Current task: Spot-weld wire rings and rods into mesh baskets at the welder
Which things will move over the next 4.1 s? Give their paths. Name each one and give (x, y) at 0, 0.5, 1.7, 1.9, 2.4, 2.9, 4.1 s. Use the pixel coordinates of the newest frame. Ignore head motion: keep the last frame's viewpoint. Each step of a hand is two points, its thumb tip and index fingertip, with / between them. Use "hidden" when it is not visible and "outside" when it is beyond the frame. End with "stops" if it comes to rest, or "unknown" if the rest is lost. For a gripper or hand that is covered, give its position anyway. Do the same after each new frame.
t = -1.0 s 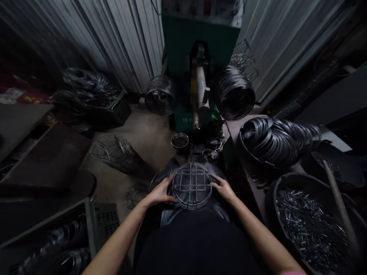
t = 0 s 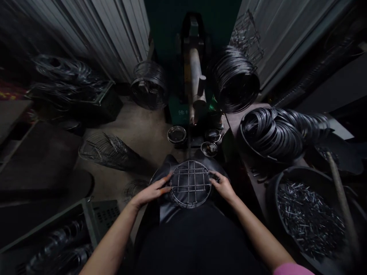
left hand: (173, 189)/(174, 173) (179, 199)/(169, 170) (175, 171)/(173, 164) (176, 175)/(176, 168) (174, 179)/(174, 171) (184, 198)/(174, 170) (176, 185)/(172, 162)
right hand: (209, 179)/(207, 172) (214, 171)/(214, 165) (209, 173)/(205, 167) (210, 176)/(205, 167) (209, 175)/(205, 168) (207, 181)/(206, 170) (216, 167)/(215, 163)

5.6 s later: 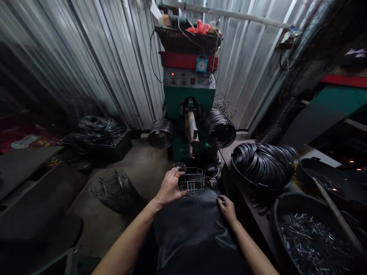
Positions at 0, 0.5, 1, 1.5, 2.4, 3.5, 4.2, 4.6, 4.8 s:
round wire mesh basket: (191, 182) (194, 180) (192, 181) (193, 174) (190, 168) hidden (189, 173) stops
left hand: (184, 191)/(184, 174) (192, 187)/(192, 172) (189, 185)/(189, 170) (188, 179)/(188, 166) (191, 166)/(189, 157) unknown
right hand: (218, 196)/(218, 196) (201, 184)/(199, 179) (196, 186)/(192, 183) (195, 180)/(190, 178) unknown

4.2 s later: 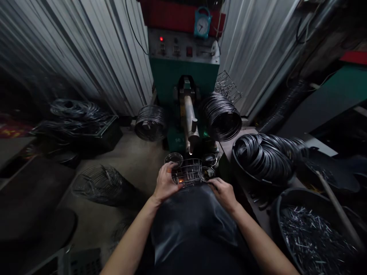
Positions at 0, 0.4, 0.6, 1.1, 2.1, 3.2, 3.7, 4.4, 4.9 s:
round wire mesh basket: (187, 173) (186, 172) (188, 174) (191, 177) (191, 186) (188, 168) (187, 165) (188, 159) (187, 155)
left hand: (182, 183)/(177, 166) (180, 181)/(177, 166) (181, 183)/(179, 167) (186, 186)/(186, 169) (187, 192)/(188, 174) (184, 170)/(183, 156) (185, 163)/(183, 151) (184, 159)/(179, 148) (182, 164)/(175, 147)
right hand: (209, 186)/(205, 185) (217, 185)/(216, 186) (215, 192)/(213, 192) (200, 184)/(193, 182) (199, 193)/(191, 190) (193, 170)/(190, 168) (194, 162)/(191, 158) (217, 182)/(218, 181) (218, 180)/(219, 180)

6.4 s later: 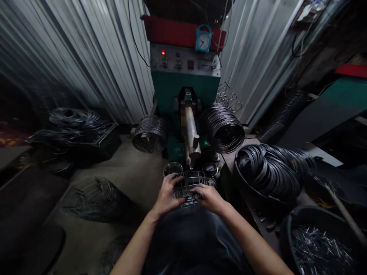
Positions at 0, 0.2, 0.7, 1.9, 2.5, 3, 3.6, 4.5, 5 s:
round wire mesh basket: (189, 188) (189, 186) (189, 183) (186, 171) (183, 177) (189, 188) (192, 194) (194, 201) (193, 199)
left hand: (180, 196)/(182, 177) (181, 195)/(183, 176) (182, 186)/(183, 170) (182, 180)/(172, 160) (177, 186)/(166, 172) (183, 197)/(184, 180) (190, 201)/(189, 186) (193, 208)/(194, 193) (188, 205)/(187, 188)
right hand: (196, 198)/(188, 192) (196, 196)/(189, 193) (195, 186)/(189, 184) (209, 184)/(209, 183) (209, 206)/(205, 205) (197, 198)/(196, 192) (197, 194)/(200, 194) (201, 206)/(195, 204) (200, 210)/(190, 204)

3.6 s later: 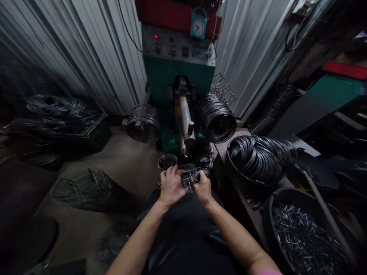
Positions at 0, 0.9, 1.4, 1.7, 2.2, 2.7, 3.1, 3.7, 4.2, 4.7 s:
round wire mesh basket: (187, 179) (189, 185) (188, 183) (186, 177) (184, 171) (182, 168) (183, 166) (183, 162) (184, 160) (180, 160)
left hand: (185, 185)/(184, 172) (188, 191)/(188, 178) (184, 188)/(182, 173) (180, 183)/(180, 168) (179, 172)/(180, 159) (182, 167)/(181, 155) (182, 163)/(180, 152) (183, 158)/(178, 147) (184, 157)/(180, 146) (176, 166)/(164, 152)
right hand: (192, 179)/(194, 179) (195, 189)/(190, 188) (194, 192)/(185, 187) (191, 186)/(184, 181) (190, 176)/(182, 171) (191, 169)/(183, 165) (190, 166)/(185, 160) (211, 190)/(211, 189) (215, 186)/(217, 186) (217, 182)/(216, 181)

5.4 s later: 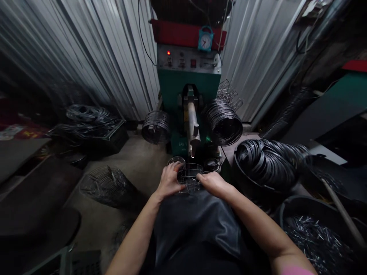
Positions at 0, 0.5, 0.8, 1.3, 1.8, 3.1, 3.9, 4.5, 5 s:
round wire mesh basket: (189, 178) (193, 178) (192, 176) (191, 172) (189, 169) (189, 162) (182, 163) (192, 175) (193, 175)
left hand: (183, 185)/(184, 164) (188, 185)/(188, 171) (187, 182)/(187, 169) (186, 177)/(185, 162) (187, 169)/(186, 156) (188, 161)/(182, 149) (176, 174)/(166, 157) (186, 185)/(188, 163) (185, 180)/(185, 160)
right hand: (205, 181)/(198, 180) (199, 182)/(193, 181) (196, 185)/(192, 179) (197, 178)/(190, 175) (196, 169)/(190, 166) (216, 183)/(215, 183) (204, 176)/(199, 175) (198, 181)/(195, 178) (197, 182)/(192, 179)

